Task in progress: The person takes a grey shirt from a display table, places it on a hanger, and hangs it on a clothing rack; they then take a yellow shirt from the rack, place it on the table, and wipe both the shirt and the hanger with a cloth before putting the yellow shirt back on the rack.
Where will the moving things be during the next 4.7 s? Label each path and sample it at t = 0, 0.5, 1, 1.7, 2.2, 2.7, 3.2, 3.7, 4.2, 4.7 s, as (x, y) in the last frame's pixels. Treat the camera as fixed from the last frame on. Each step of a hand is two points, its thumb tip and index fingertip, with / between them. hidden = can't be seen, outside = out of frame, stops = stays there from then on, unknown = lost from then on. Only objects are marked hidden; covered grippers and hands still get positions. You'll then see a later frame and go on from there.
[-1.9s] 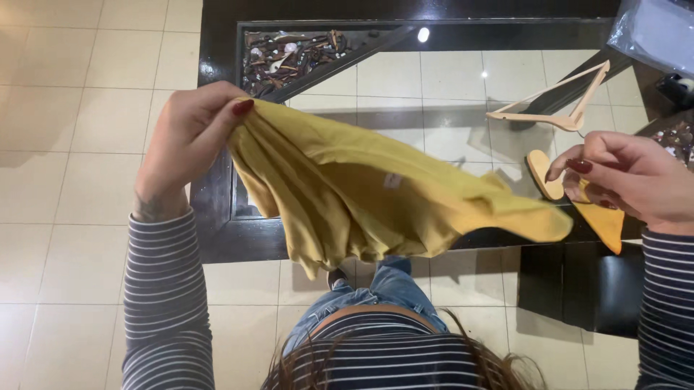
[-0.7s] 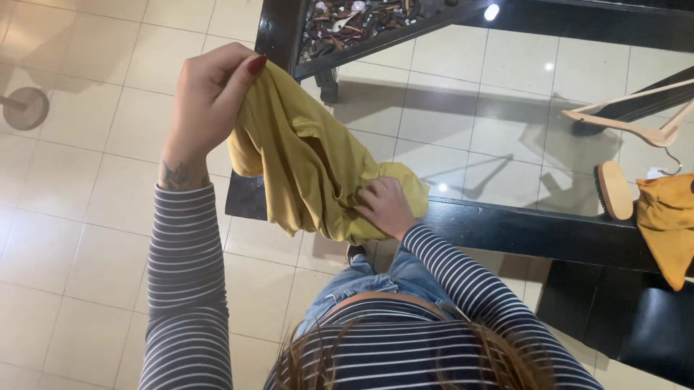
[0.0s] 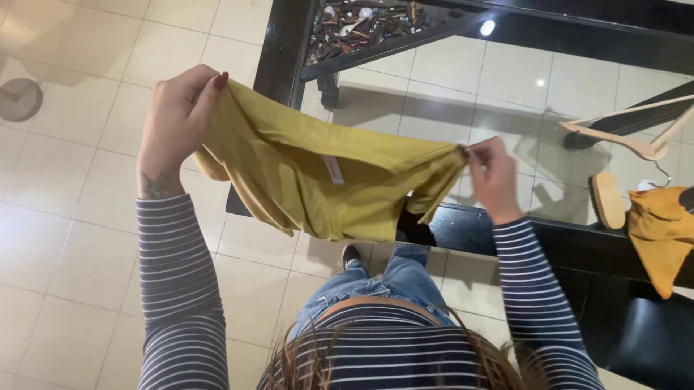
yellow t-shirt: (325, 173) (404, 183) (496, 154) (451, 105) (445, 110) (447, 126) (448, 126) (445, 131) (447, 129) (455, 124)
left hand: (224, 73)/(225, 97) (246, 124)/(253, 119) (305, 55)/(342, 43) (397, 71)/(391, 34) (382, 250)/(379, 217) (383, 233)/(374, 212) (353, 212)/(353, 214) (351, 208)/(344, 204) (351, 215)/(348, 214) (318, 166)/(323, 161)
right hand: (464, 154)/(467, 156) (623, 192)/(623, 179) unknown

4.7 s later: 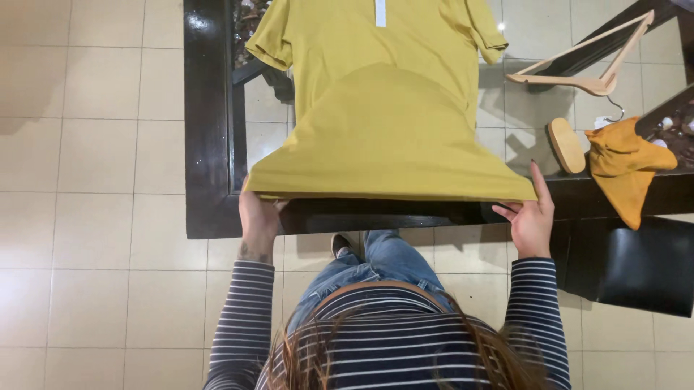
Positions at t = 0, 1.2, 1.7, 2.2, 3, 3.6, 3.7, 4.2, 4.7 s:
yellow t-shirt: (385, 103) (391, 196) (403, 122) (416, 37) (381, 99) (382, 111) (382, 115) (374, 109) (374, 109)
wooden clothes brush: (566, 145) (566, 145) (566, 145) (566, 145) (566, 145) (566, 145) (566, 145) (565, 145) (548, 92)
left hand: (255, 176)/(260, 168) (150, 231)/(168, 194) unknown

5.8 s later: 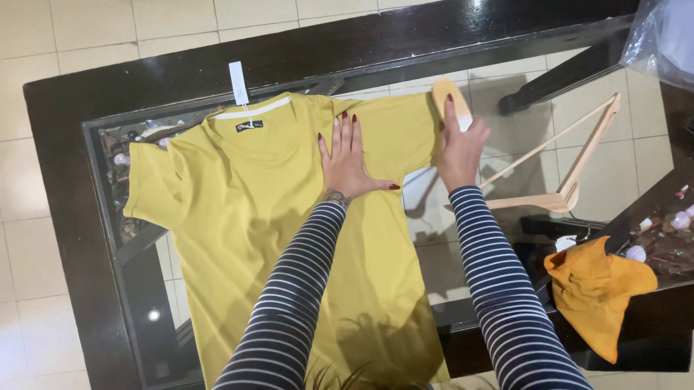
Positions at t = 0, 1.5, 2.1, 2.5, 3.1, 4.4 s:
wooden clothes brush: (452, 106) (474, 170) (469, 175) (489, 156) (462, 170) (444, 132)
left hand: (398, 187)/(356, 120) (401, 189)/(370, 124) (431, 170)/(419, 125) (432, 185)/(423, 129) (431, 186)/(421, 129) (374, 176)/(348, 127)
right hand: (434, 129)/(437, 103) (466, 165)/(465, 141) (458, 158)/(487, 121) (468, 167)/(470, 140) (455, 175)/(451, 149) (441, 131)/(452, 106)

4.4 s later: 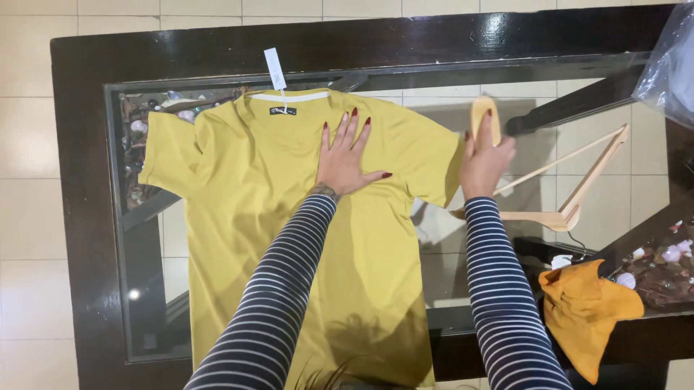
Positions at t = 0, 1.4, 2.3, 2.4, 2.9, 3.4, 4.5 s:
wooden clothes brush: (485, 124) (365, 149) (182, 86) (179, 99) (236, 91) (246, 94) (293, 184)
left hand: (390, 172)/(370, 122) (156, 181)/(132, 163) (208, 206)/(187, 178) (206, 196)/(186, 171) (207, 164)/(187, 132) (206, 163)/(185, 130) (251, 173)/(241, 143)
right hand: (458, 137)/(473, 114) (364, 168)/(376, 140) (191, 112)/(175, 83) (194, 119)/(175, 90) (236, 117)/(224, 90) (248, 123)/(238, 99) (299, 201)/(295, 176)

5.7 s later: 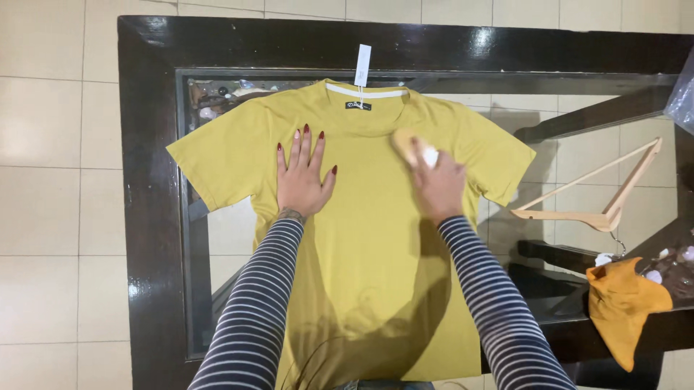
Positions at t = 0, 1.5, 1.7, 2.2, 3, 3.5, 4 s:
wooden clothes brush: (415, 151) (357, 180) (453, 127) (439, 236) (374, 273) (487, 263) (470, 268)
left hand: (334, 167)/(323, 134) (331, 165)/(320, 132) (332, 166)/(320, 132) (327, 250)/(317, 217) (348, 289)/(339, 255) (344, 301)/(332, 268) (337, 306)/(328, 274)
right hand: (409, 173)/(405, 147) (371, 187)/(363, 165) (438, 151)/(440, 126) (434, 246)/(449, 221) (385, 280)/(390, 258) (475, 277)/(500, 264) (467, 284)/(490, 271)

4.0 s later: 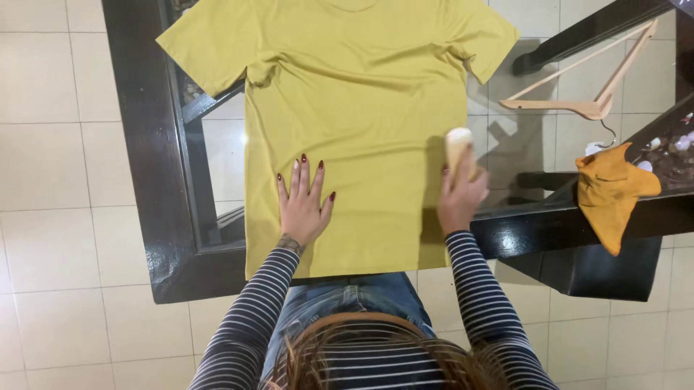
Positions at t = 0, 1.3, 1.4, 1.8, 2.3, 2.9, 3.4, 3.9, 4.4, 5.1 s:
wooden clothes brush: (460, 155) (225, 111) (227, 102) (446, 192) (475, 190) (460, 231) (530, 180) (538, 184) stops
orange cloth: (612, 192) (612, 192) (612, 192) (612, 192) (612, 192) (612, 192) (612, 192) (610, 190) (597, 193) (594, 216)
left hand: (332, 193)/(322, 164) (302, 223)/(294, 192) (304, 226)/(297, 195) (300, 233)/(285, 201) (308, 258)/(297, 225) (325, 282)/(310, 252) (421, 222)/(412, 190) (423, 222)/(413, 191) (448, 195)/(448, 166) (545, 122)/(533, 111)
right hand: (457, 172)/(479, 152) (240, 135)/(220, 115) (242, 127)/(226, 97) (428, 204)/(452, 185) (466, 209)/(496, 198) (460, 246)/(475, 224) (521, 194)/(549, 181) (571, 176)/(596, 166) (586, 187)/(596, 180) (661, 226)/(639, 208)

